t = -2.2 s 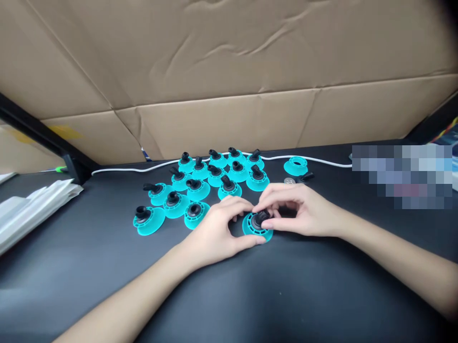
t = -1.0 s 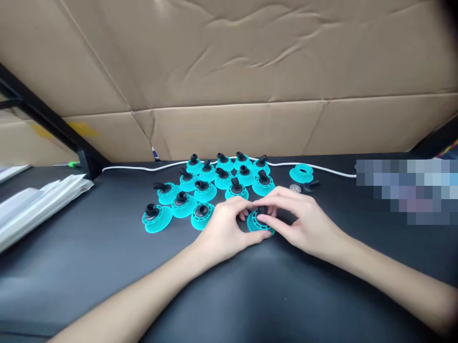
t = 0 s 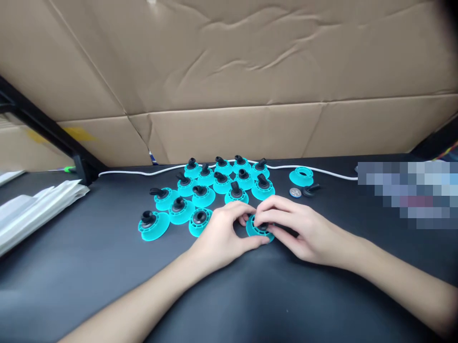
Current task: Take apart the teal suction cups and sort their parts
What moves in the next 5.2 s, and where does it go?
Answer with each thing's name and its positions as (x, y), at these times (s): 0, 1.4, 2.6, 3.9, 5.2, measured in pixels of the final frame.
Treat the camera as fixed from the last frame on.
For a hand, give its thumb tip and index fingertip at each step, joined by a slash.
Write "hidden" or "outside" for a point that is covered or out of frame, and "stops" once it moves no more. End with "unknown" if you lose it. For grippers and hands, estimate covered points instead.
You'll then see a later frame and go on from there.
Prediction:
right hand: (270, 229)/(256, 230) (264, 220)/(261, 213) (265, 229)/(254, 223) (263, 231)/(259, 219) (262, 229)/(256, 211)

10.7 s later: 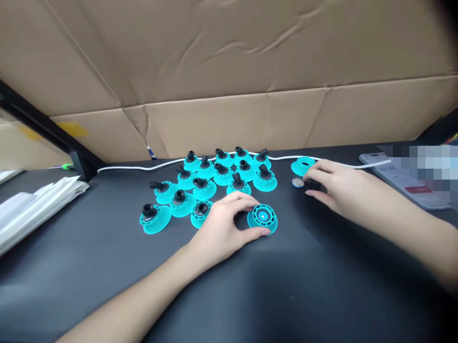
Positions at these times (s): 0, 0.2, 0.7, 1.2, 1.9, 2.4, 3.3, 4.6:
teal suction cup body: (263, 219) (263, 219) (265, 212) (262, 215) (263, 215) (265, 196) (309, 159) (306, 163)
left hand: (269, 233)/(263, 210) (269, 234)/(265, 209) (266, 233)/(267, 205) (256, 225)/(264, 218) (259, 228)/(268, 222) (250, 197)/(254, 201) (256, 209)/(265, 206) (254, 213)/(264, 210)
right hand: (308, 187)/(305, 183) (296, 192)/(292, 190) (275, 225)/(274, 213) (279, 225)/(265, 222) (277, 225)/(262, 224) (280, 209)/(265, 186) (310, 160)/(305, 149) (291, 183)/(280, 171)

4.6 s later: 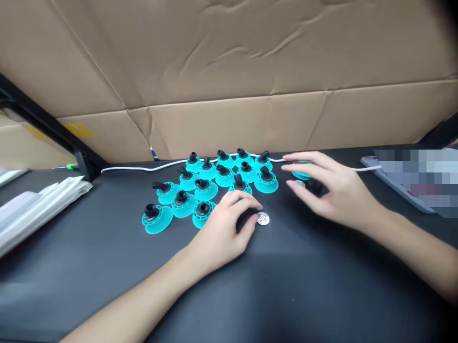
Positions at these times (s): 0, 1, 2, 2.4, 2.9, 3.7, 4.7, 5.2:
teal suction cup body: (266, 183) (266, 183) (269, 206) (268, 221) (268, 224) (267, 224) stops
black plastic knob: (266, 174) (266, 174) (270, 197) (269, 209) (268, 212) (268, 216) (267, 214) (267, 210)
left hand: (255, 214)/(265, 212) (250, 212)/(260, 213) (254, 214)/(261, 206) (269, 230)/(266, 206) (273, 236)/(270, 211) (272, 236)/(267, 215) stops
right hand: (292, 185)/(282, 172) (289, 198)/(287, 205) (272, 208)/(260, 186) (268, 216)/(261, 204) (263, 218)/(266, 213) (269, 224)/(258, 215) (275, 221)/(263, 220) (274, 212)/(263, 203)

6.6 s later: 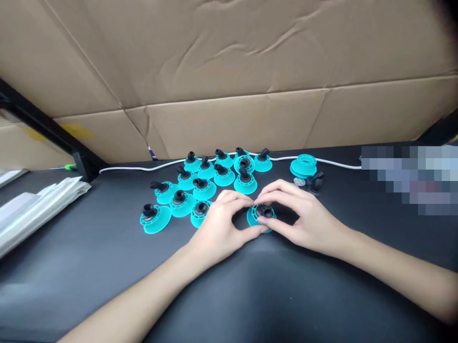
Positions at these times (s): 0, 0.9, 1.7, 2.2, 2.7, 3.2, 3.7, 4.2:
right hand: (264, 218)/(256, 206) (268, 217)/(254, 200) (268, 222)/(254, 203) (266, 217)/(256, 201) (268, 220)/(252, 197) (268, 219)/(251, 203) stops

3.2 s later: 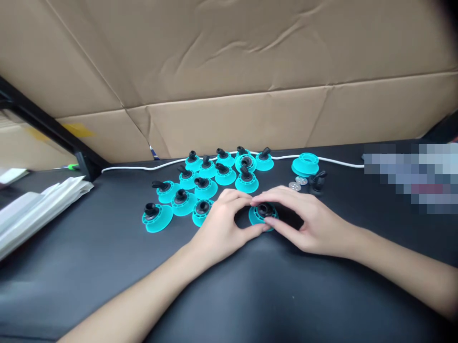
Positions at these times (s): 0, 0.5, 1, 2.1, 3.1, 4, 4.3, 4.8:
black plastic knob: (265, 210) (267, 209) (266, 206) (305, 190) stops
small silver metal disc: hidden hidden hidden (263, 214) (261, 218) (262, 222) (262, 223) (260, 225)
left hand: (268, 227)/(262, 207) (268, 228)/(262, 206) (269, 229)/(261, 205) (267, 229)/(259, 208) (252, 221)/(260, 219) (258, 235)/(266, 227) (258, 234)/(265, 226) (255, 217)/(263, 211)
right hand: (269, 218)/(252, 202) (269, 218)/(257, 200) (273, 216)/(256, 201) (304, 194)/(296, 187) (279, 228)/(266, 226) (275, 228)/(263, 229) (276, 229)/(264, 230) (280, 222)/(263, 211)

